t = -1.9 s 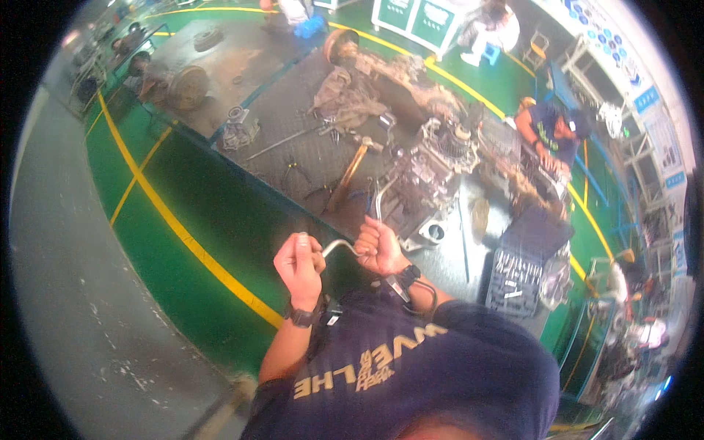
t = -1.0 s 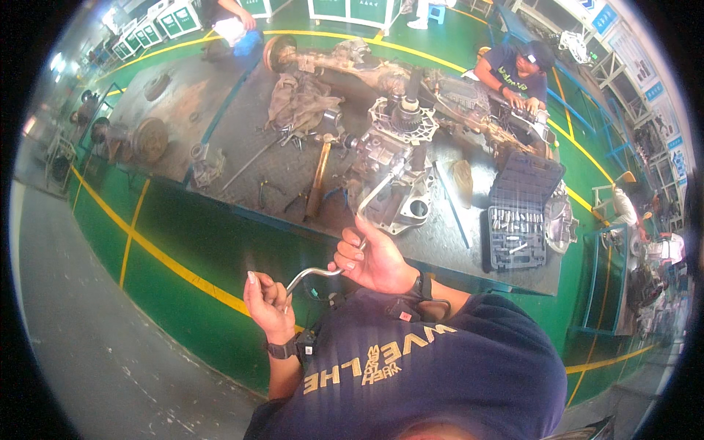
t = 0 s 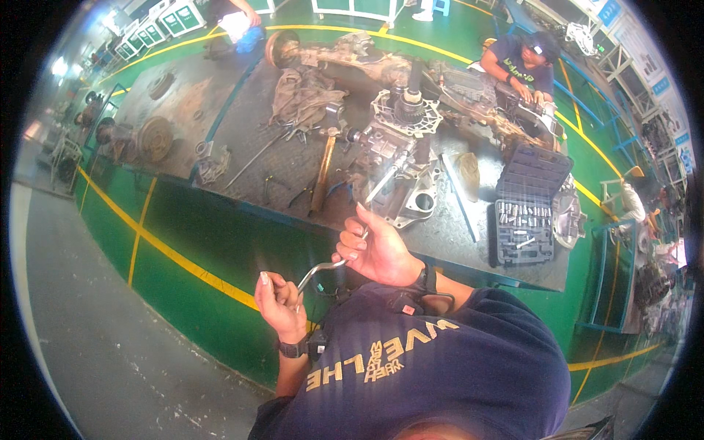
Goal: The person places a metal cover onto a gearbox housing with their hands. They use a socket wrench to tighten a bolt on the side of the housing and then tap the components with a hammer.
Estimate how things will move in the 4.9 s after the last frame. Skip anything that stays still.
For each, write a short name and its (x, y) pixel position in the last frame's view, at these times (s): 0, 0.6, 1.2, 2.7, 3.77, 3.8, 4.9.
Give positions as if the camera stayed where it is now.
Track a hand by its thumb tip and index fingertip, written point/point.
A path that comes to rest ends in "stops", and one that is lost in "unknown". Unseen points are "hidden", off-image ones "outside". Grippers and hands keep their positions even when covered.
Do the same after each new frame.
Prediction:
silver crank-shaped socket wrench: (356, 239) (353, 236) (359, 237) (312, 206) (336, 217) (349, 226) (344, 233)
left hand: (259, 277)/(277, 286) (263, 280)/(281, 289) (268, 278)/(286, 288) (257, 299)/(284, 304) (260, 296)/(291, 299) (258, 293)/(288, 297) (280, 306)/(312, 314)
right hand: (362, 204)/(365, 232) (357, 203)/(362, 231) (363, 204)/(367, 231) (313, 174)/(323, 201) (331, 184)/(344, 212) (344, 193)/(359, 220) (330, 215)/(346, 232)

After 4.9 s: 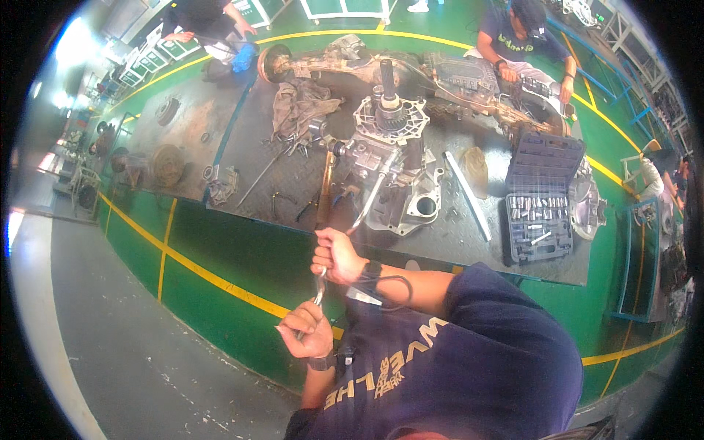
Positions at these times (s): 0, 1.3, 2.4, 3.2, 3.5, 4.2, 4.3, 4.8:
silver crank-shaped socket wrench: (330, 253) (307, 242) (361, 265) (328, 241) (329, 239) (311, 224) (313, 225) (295, 250)
left hand: (270, 327)/(301, 333) (316, 308)/(311, 315) (312, 297)/(303, 306) (307, 289)/(308, 298) (306, 284)/(307, 293) (280, 270)/(284, 274) (283, 272)/(284, 274) (287, 303)/(293, 303)
right hand: (320, 234)/(337, 250) (300, 210)/(314, 234) (359, 241)/(373, 260) (315, 224)/(332, 237) (315, 222)/(332, 235) (303, 199)/(316, 219) (303, 202)/(318, 221) (278, 234)/(293, 253)

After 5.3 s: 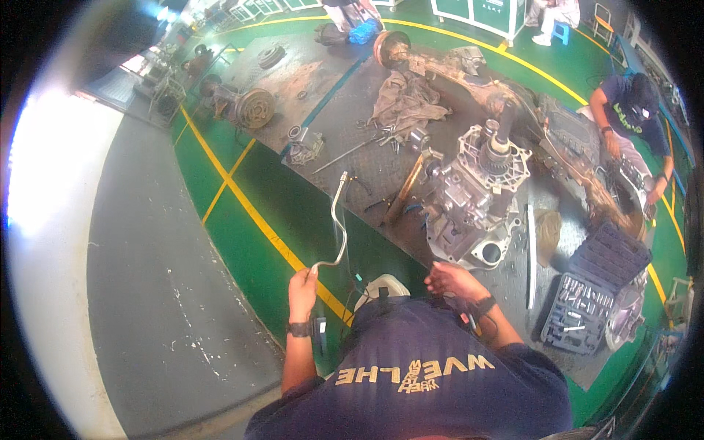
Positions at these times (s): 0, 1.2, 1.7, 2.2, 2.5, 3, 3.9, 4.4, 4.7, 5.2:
silver crank-shaped socket wrench: (342, 229) (372, 159) (368, 163) stops
silver metal gearbox cover with round neck: (305, 144) (305, 144) (304, 146) (307, 153) (311, 150) (319, 137) (358, 124) (373, 132) (409, 152) (470, 166)
left hand: (315, 269)/(318, 280) (354, 184)/(352, 188) (321, 151)/(307, 146) (308, 136)/(292, 140) (309, 136)/(292, 140) (307, 127)/(300, 122) (336, 109)/(337, 92) (326, 121)/(338, 85) (370, 179)/(373, 99) (432, 191)/(454, 88)
right hand: (437, 265)/(430, 275) (436, 298)/(436, 304) (443, 298)/(442, 305) (441, 297)/(438, 305) (525, 208)/(532, 211) (523, 122)/(527, 122) (507, 256)/(513, 249) (490, 253)/(507, 242) (486, 258)/(508, 245) (481, 263)/(512, 251)

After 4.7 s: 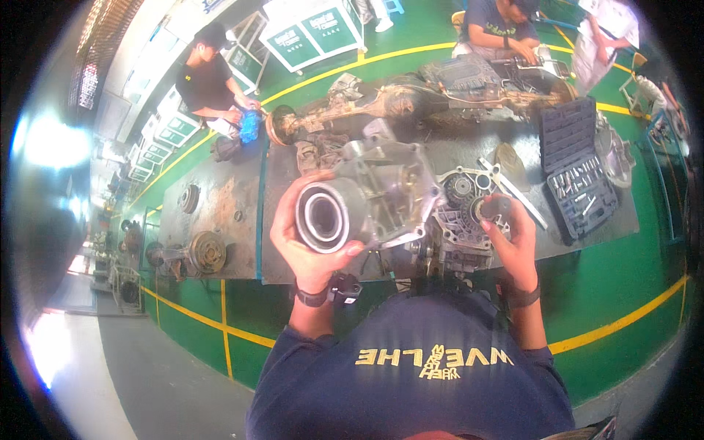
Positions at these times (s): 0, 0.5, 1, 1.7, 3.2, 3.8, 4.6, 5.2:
silver metal gearbox cover with round neck: (368, 198) (425, 169) (461, 160) (490, 198) (494, 205) (488, 206) (480, 203) (491, 206)
left hand: (361, 241)/(311, 177) (422, 209)/(372, 119) (469, 201)/(435, 105) (505, 262)/(510, 182) (507, 245)/(514, 178) (501, 235)/(503, 180) (389, 216)/(383, 201) (411, 224)/(411, 216)
right hand: (485, 224)/(492, 200) (485, 230)/(498, 201) (498, 237)/(514, 204) (502, 242)/(516, 226) (504, 247)/(515, 245) (493, 246)/(508, 240) (476, 220)/(512, 165) (485, 217)/(515, 176)

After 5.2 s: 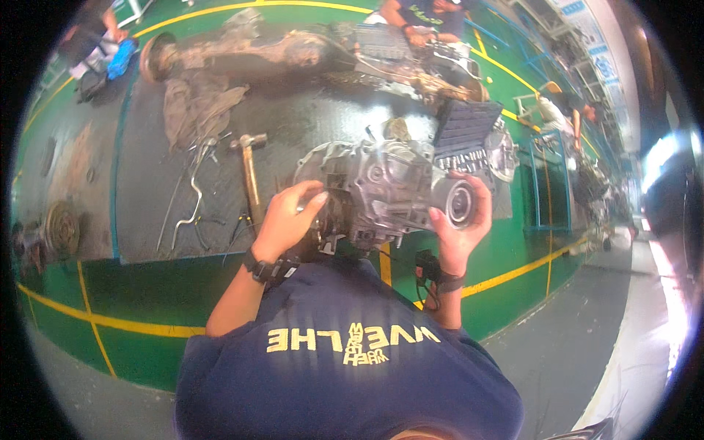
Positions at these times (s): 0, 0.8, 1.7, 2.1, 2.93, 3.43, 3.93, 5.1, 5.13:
ball-peen hammer with wooden handle: (252, 181) (252, 181) (252, 181) (252, 181) (252, 181) (256, 182) (243, 161) (327, 212) (356, 213)
right hand: (430, 209)/(468, 176) (434, 202)/(465, 168) (437, 205)/(468, 171) (435, 203)/(468, 170) (448, 217)/(494, 170) (479, 220)/(492, 188) (475, 244)/(484, 214) (378, 300)/(404, 236) (393, 295)/(419, 239)

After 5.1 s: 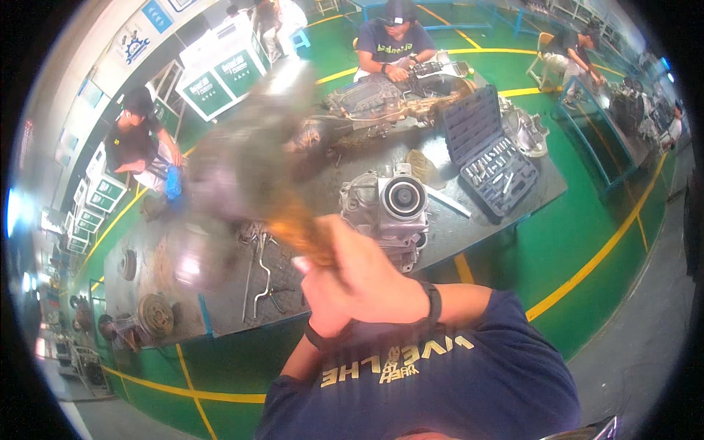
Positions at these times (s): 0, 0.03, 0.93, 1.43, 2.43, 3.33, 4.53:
ball-peen hammer with wooden handle: (303, 236) (328, 233) (448, 207) (506, 248) (513, 242) (511, 260) (495, 314)
left hand: (367, 273)/(347, 252) (375, 276)/(356, 253) (417, 228)/(382, 189) (408, 230)/(381, 195) (408, 227)/(383, 191) (379, 268)/(368, 229) (374, 251)/(361, 206)
right hand: (309, 274)/(312, 226) (320, 270)/(324, 225) (482, 230)/(477, 257) (521, 259)/(504, 279) (519, 261)/(503, 282) (515, 252)/(513, 255) (496, 313)/(495, 309)

